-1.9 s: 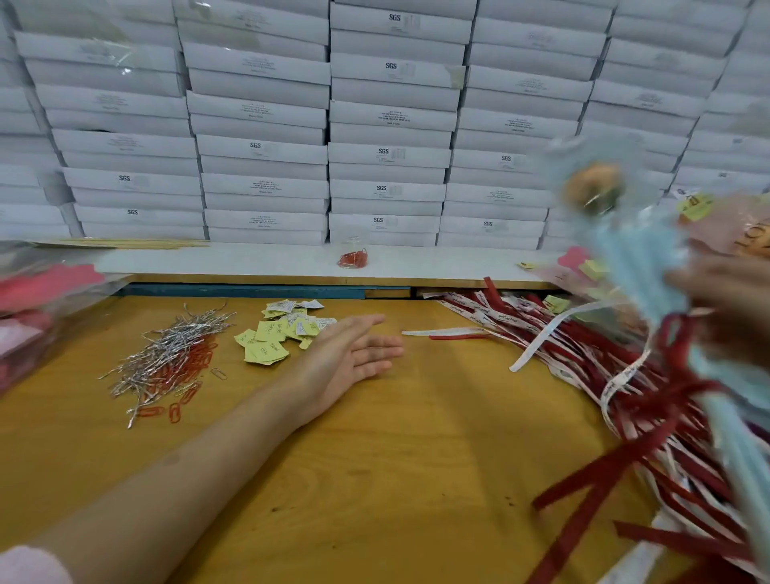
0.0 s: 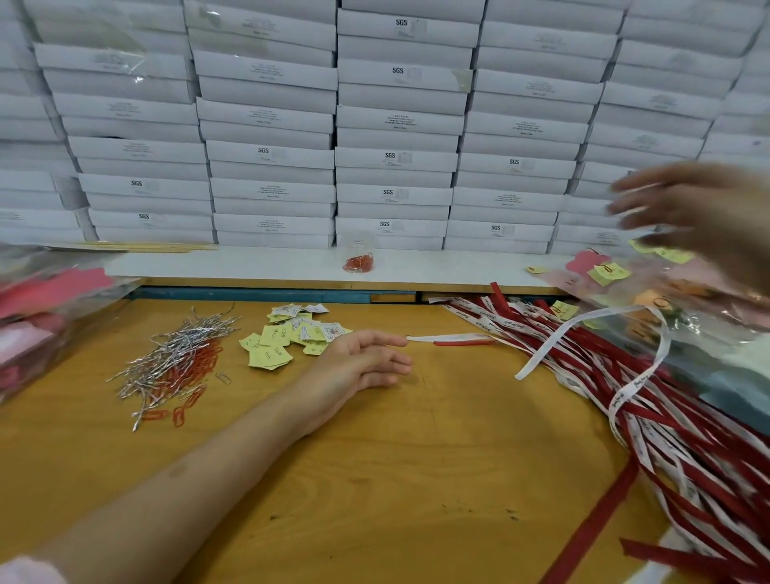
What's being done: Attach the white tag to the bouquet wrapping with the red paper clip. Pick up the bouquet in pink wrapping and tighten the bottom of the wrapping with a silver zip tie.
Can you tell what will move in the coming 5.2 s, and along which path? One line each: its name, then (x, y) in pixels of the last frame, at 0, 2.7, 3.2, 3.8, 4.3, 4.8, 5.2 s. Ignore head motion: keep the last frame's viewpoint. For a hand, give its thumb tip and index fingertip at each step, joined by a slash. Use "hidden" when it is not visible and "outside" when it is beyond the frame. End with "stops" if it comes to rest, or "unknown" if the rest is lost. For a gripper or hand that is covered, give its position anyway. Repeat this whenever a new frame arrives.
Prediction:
bouquet in pink wrapping: hidden outside (134, 372) (308, 375) (407, 387) (401, 395) (405, 398)

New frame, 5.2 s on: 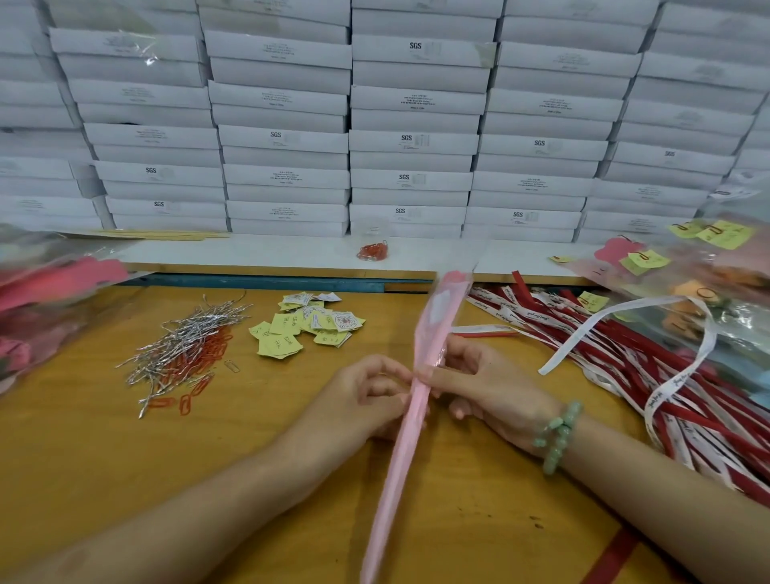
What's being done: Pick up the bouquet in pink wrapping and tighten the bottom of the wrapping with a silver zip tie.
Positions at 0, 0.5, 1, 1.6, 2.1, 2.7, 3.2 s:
bouquet in pink wrapping: (419, 391) (414, 392) (394, 387) (393, 387) (396, 383) (402, 395) (413, 392)
left hand: (411, 395)/(416, 383) (432, 412)/(434, 384) (405, 380)/(438, 367) (404, 372)/(434, 363) (391, 363)/(428, 391) (418, 387)/(420, 388) (414, 382)/(417, 389)
right hand: (417, 376)/(408, 368) (419, 361)/(415, 371) (425, 359)/(423, 344) (427, 357)/(408, 345) (427, 353)/(407, 339) (427, 360)/(401, 346) (425, 373)/(406, 364)

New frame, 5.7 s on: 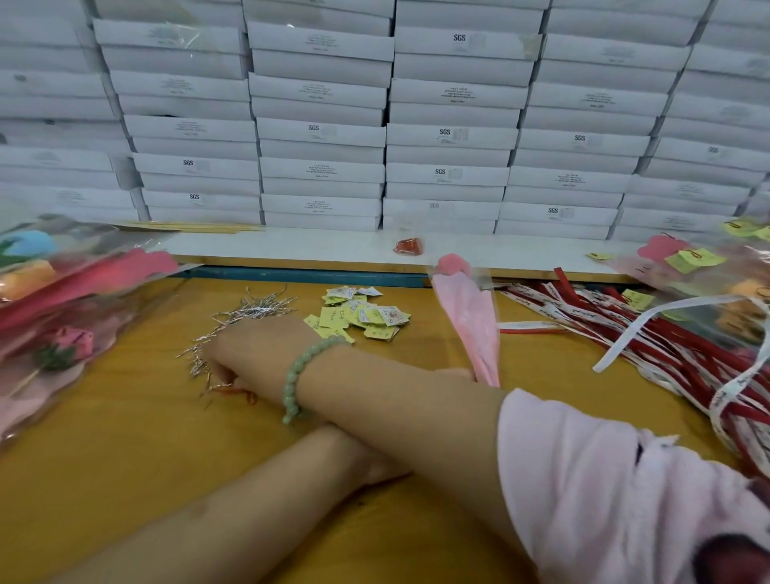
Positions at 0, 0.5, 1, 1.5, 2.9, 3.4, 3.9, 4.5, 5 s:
silver twist tie: hidden hidden (383, 276) (501, 374) (498, 390) (493, 384) stops

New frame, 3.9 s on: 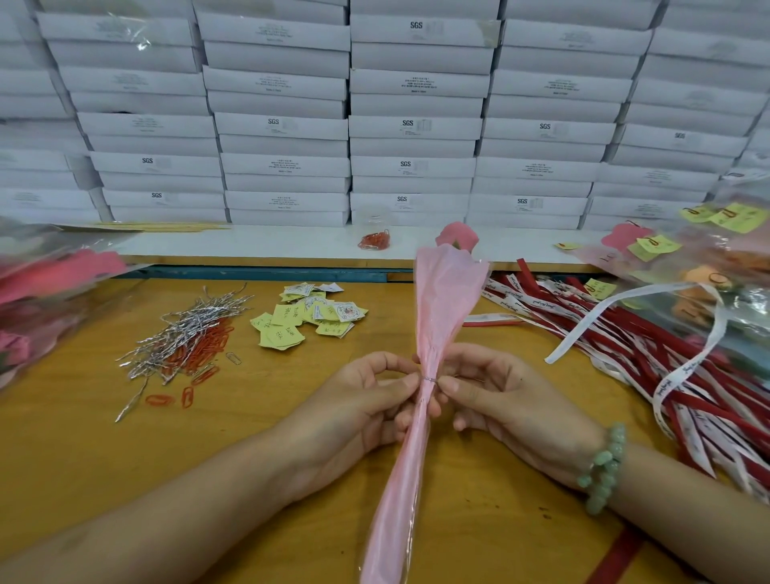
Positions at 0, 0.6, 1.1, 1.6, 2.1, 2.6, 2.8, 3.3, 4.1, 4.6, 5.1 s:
left hand: (427, 380)/(432, 375) (425, 384)/(414, 376) (425, 383)/(425, 382) (434, 380)/(438, 395) (429, 372)/(435, 387) (427, 371)/(432, 376) (426, 372)/(435, 379) (422, 371)/(438, 374) (423, 379)/(435, 385) (423, 379)/(435, 384) (429, 377)/(438, 372)
right hand: (439, 390)/(411, 365) (434, 387)/(416, 366) (433, 389)/(415, 366) (430, 389)/(425, 389) (432, 374)/(427, 401) (434, 375)/(422, 390) (434, 378)/(426, 393) (435, 380)/(429, 383) (433, 381)/(430, 400) (438, 387)/(432, 398) (433, 383)/(443, 391)

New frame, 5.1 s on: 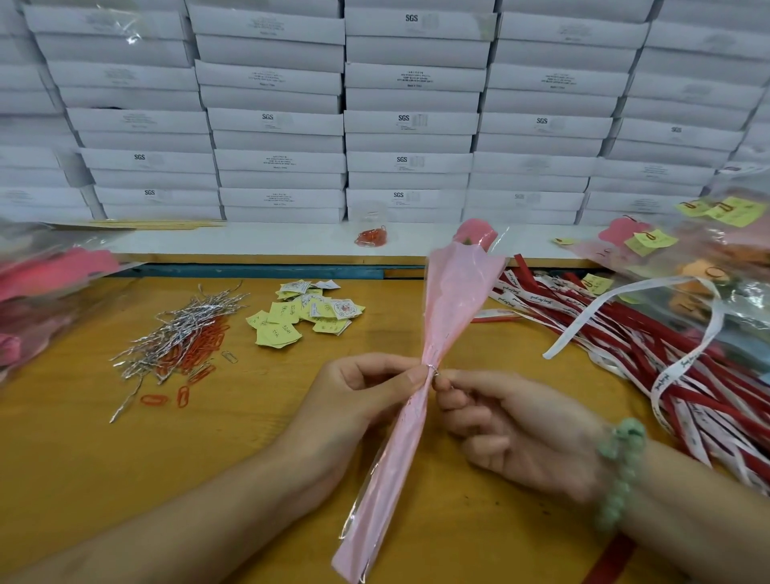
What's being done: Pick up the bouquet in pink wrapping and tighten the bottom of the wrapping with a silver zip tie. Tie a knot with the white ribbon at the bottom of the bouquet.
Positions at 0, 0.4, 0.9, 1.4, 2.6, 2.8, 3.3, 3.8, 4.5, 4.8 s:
bouquet in pink wrapping: (425, 378) (419, 377) (420, 379) (426, 381) (418, 380) (421, 381) (411, 377) (429, 398) (390, 413) (390, 413)
silver twist tie: (432, 368) (429, 368) (429, 369) (429, 369) (415, 364) stops
white printed ribbon: (709, 282) (709, 282) (709, 282) (709, 282) (705, 286) (698, 298) (499, 368) (443, 400) (440, 402) (431, 394)
left hand: (428, 374)/(437, 369) (419, 370)/(434, 372) (421, 372)/(433, 374) (427, 378)/(434, 366) (415, 373)/(420, 362) (419, 374)/(424, 362) (408, 364)/(417, 359) (429, 391)/(430, 383) (384, 395)/(379, 403) (352, 315)/(351, 336)
right hand: (432, 380)/(441, 388) (437, 380)/(433, 378) (443, 375)/(438, 387) (429, 383)/(418, 387) (561, 343)/(551, 331) (520, 326)/(516, 315) (468, 359)/(447, 360) (438, 399)/(445, 399) (439, 393)/(446, 398) (443, 386)/(454, 392)

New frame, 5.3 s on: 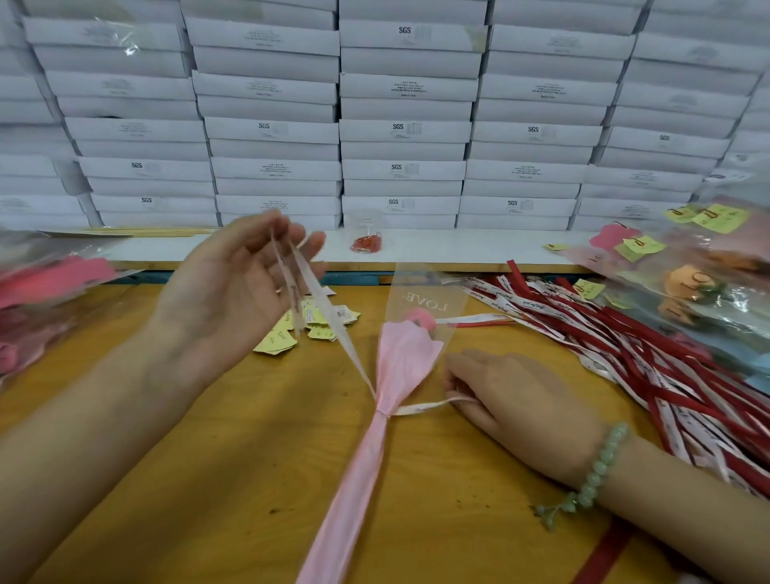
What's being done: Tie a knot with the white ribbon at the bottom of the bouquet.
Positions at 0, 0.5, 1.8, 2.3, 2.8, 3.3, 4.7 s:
white printed ribbon: (391, 411) (385, 422) (387, 384) (405, 360) (427, 383) (421, 377) (430, 384)
left hand: (278, 212)/(285, 222) (323, 296)/(360, 228) (398, 349)/(411, 357) (393, 352)/(409, 345) (425, 378)/(444, 367) (413, 368)/(428, 355) (414, 393)/(431, 386)
right hand: (442, 386)/(447, 389) (433, 373)/(462, 368) (534, 273)/(526, 296) (449, 329)/(425, 357) (417, 397)/(420, 384) (413, 411)/(415, 399) (446, 381)/(437, 376)

